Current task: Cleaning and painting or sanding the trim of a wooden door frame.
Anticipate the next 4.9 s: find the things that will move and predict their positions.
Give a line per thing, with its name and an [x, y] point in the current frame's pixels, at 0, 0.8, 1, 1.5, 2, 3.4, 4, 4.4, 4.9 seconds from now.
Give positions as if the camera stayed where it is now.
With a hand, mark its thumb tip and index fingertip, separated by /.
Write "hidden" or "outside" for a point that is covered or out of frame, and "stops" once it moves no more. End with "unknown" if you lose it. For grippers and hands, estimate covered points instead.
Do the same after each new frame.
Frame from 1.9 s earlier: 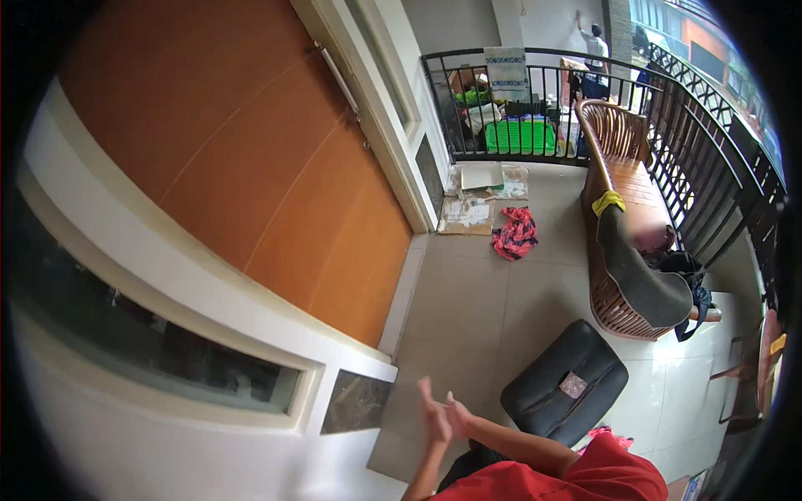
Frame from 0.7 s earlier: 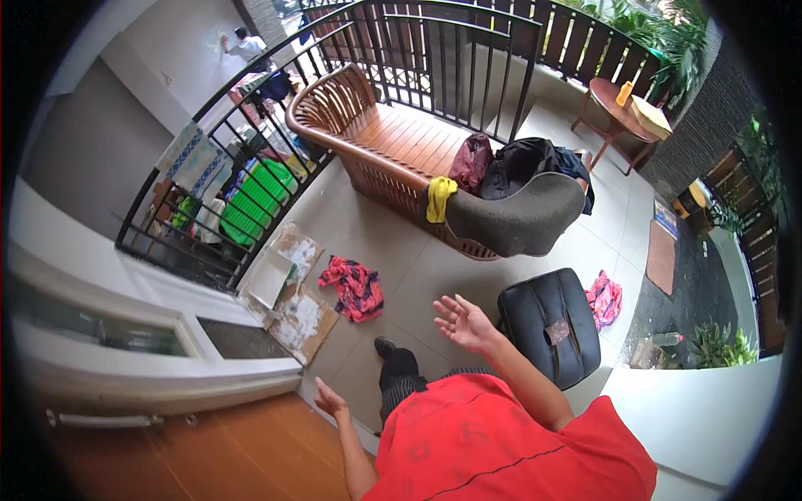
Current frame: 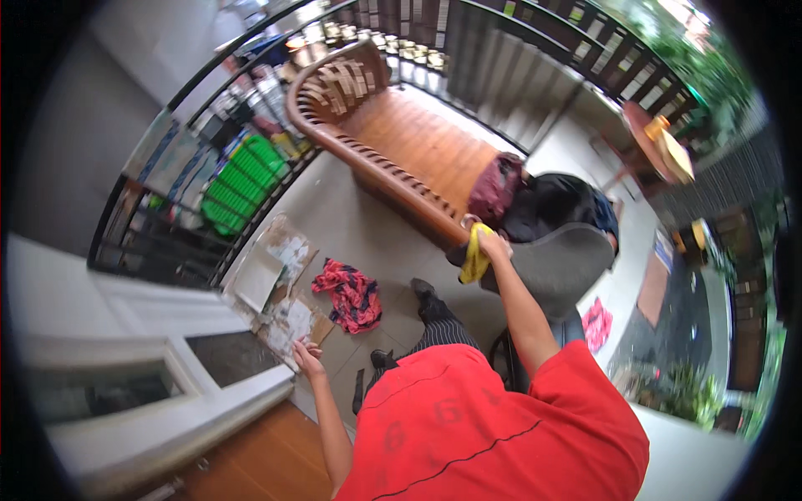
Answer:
yellow and dark gray cleaning cloth: [475, 254] [345, 280] [314, 327] [294, 441] [293, 491] [204, 477] [210, 479] [188, 459] [163, 462]
left hand: [293, 341]/[304, 336] [372, 281]/[340, 273] [344, 327]/[321, 328] [311, 440]/[297, 439] [286, 500]/[281, 496] [222, 473]/[207, 470] [213, 487]/[202, 482] [214, 463]/[201, 458] [195, 462]/[181, 449]
right hand: [479, 228]/[493, 234] [328, 244]/[335, 260] [270, 273]/[277, 295] [254, 404]/[253, 411] [273, 459]/[274, 457] [180, 455]/[161, 456] [200, 445]/[205, 446] [162, 438]/[159, 436] [130, 452]/[126, 444]

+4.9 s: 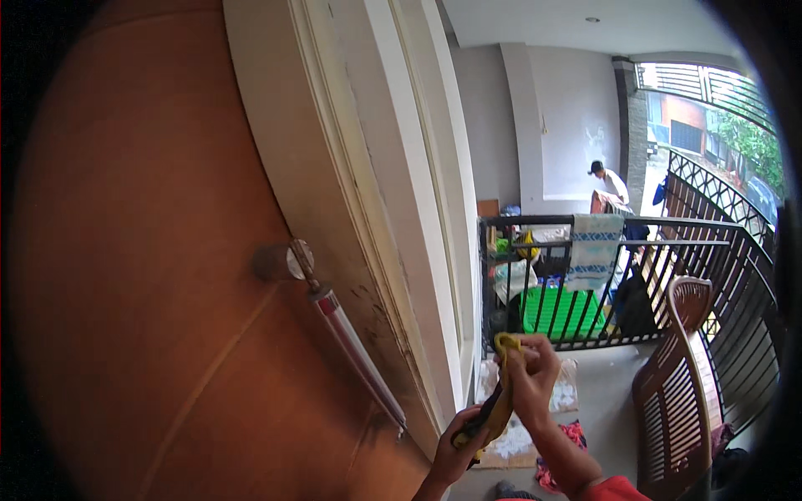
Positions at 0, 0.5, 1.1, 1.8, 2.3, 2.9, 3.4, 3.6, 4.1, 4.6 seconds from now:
yellow and dark gray cleaning cloth: [496, 401] [457, 247] [472, 92] outside outside outside outside outside hidden hidden
left hand: [488, 435]/[479, 411] [469, 320]/[432, 285] [471, 162]/[432, 106] outside unknown
right hand: [506, 354]/[510, 345] [413, 74]/[425, 72] outside outside unknown

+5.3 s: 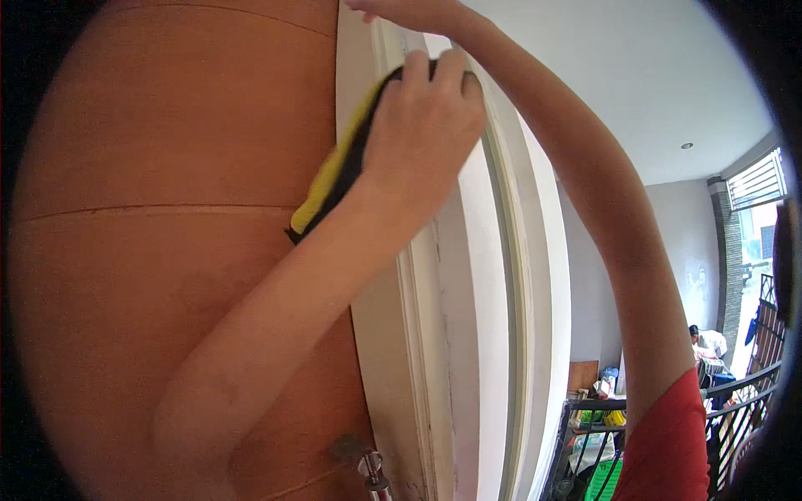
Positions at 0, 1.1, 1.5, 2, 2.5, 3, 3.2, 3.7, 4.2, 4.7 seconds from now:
yellow and dark gray cleaning cloth: [346, 150] [381, 72] [337, 55] [302, 33] [394, 101] [421, 151] [419, 180] [408, 116] [412, 108] [411, 106]
left hand: [439, 116]/[450, 95] outside outside outside [406, 93]/[360, 94] [437, 121]/[402, 123] [444, 145]/[436, 160] [408, 181]/[393, 128] [410, 168]/[402, 142] [411, 170]/[399, 140]
right hand: [351, 6]/[370, 6] outside/[425, 9] [399, 1]/[371, 18] [426, 29]/[440, 25] [449, 25]/[448, 26] [436, 27]/[419, 46] [428, 24]/[431, 45] [400, 58]/[414, 54] [399, 65]/[407, 57] [402, 67]/[409, 63]

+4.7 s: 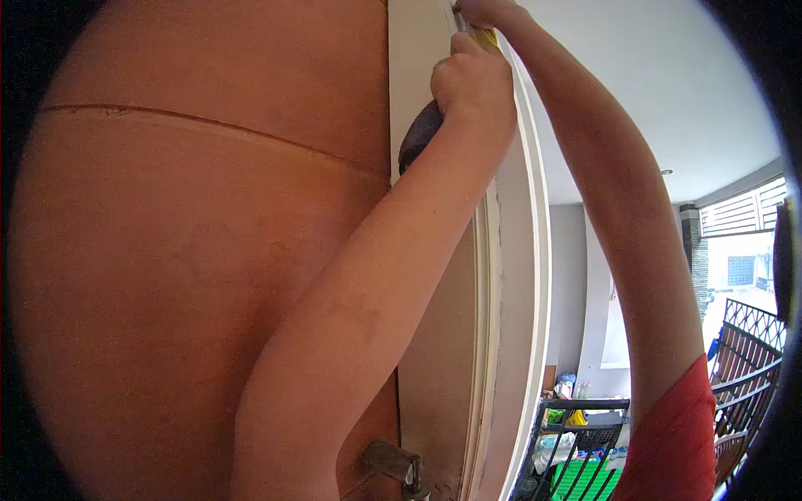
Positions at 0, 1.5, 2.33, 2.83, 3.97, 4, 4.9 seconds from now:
yellow and dark gray cleaning cloth: [481, 40] [482, 54] [491, 100] [512, 100] [465, 110] [466, 105] [582, 203]
left hand: [485, 88]/[480, 56] [479, 119]/[461, 84] [521, 199]/[509, 170] [527, 182]/[525, 164] [482, 87]/[443, 76] [484, 78]/[444, 66] [617, 232]/[611, 212]
right hand: [470, 11]/[475, 12] [476, 40]/[461, 37] [477, 64]/[468, 58] [490, 75]/[480, 67] [561, 64]/[544, 51] [567, 76]/[548, 60] [585, 155]/[583, 134]

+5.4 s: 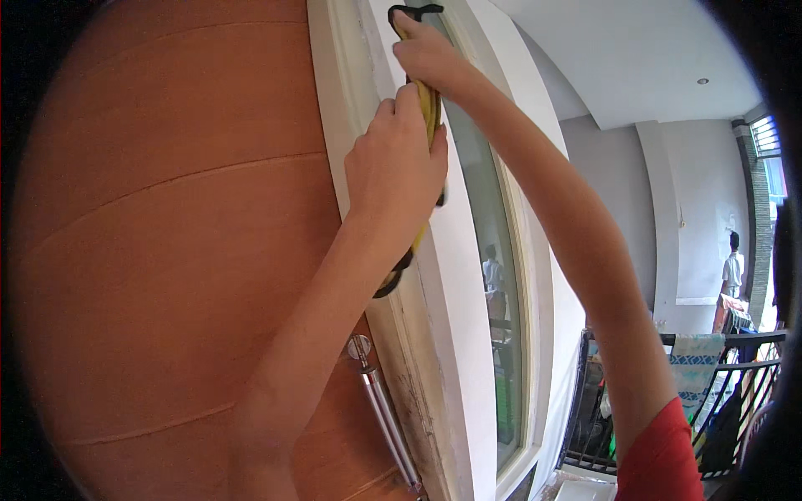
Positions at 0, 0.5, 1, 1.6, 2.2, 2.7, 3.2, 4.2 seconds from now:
yellow and dark gray cleaning cloth: [427, 113] [418, 145] [464, 166] [451, 165] [428, 136] [407, 112] [411, 125] [426, 175]
left hand: [425, 133]/[407, 108] [377, 86]/[357, 68] [397, 114]/[376, 84] [393, 116]/[384, 95] [406, 130]/[387, 101] [409, 172]/[386, 139] [427, 196]/[406, 164] [436, 250]/[426, 225]
right hand: [380, 38]/[381, 32] [363, 25]/[365, 18] [370, 39]/[379, 28] [363, 40]/[365, 31] [381, 58]/[373, 51] [394, 77]/[390, 68] [395, 90]/[392, 81] [411, 130]/[404, 117]

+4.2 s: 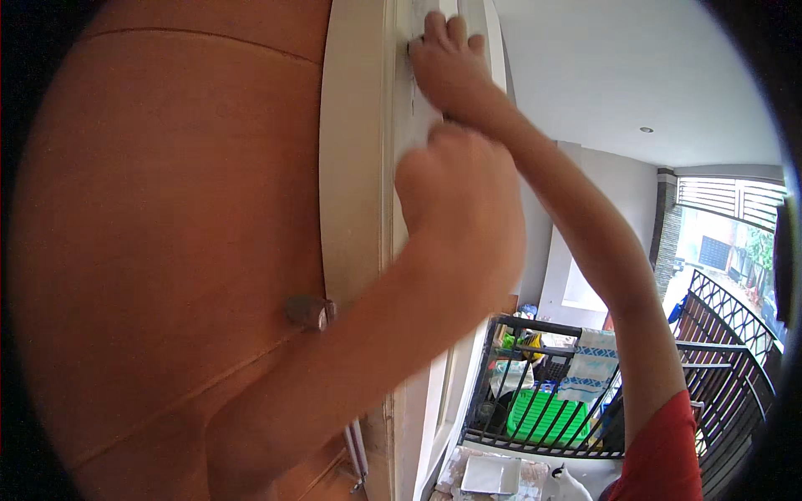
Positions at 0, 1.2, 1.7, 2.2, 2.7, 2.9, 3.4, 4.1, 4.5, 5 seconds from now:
yellow and dark gray cleaning cloth: [451, 119] [460, 308] [414, 206] [397, 336] [445, 400] [461, 474] [422, 462] [409, 468] [422, 478] [423, 469]
left hand: [468, 199]/[459, 169] [463, 345]/[456, 323] [430, 74]/[417, 26] [434, 160]/[427, 128] [458, 426]/[445, 403] [463, 464]/[450, 447] outside/[398, 497] [421, 465]/[399, 445] [435, 471]/[411, 446] [436, 463]/[414, 437]
right hand: [432, 71]/[427, 56] [418, 206]/[403, 184] outside [368, 32]/[405, 19] [372, 339]/[384, 292] [406, 396]/[399, 363] [448, 445]/[468, 408] [409, 340]/[417, 305] [400, 369]/[401, 332] [401, 360]/[401, 321]

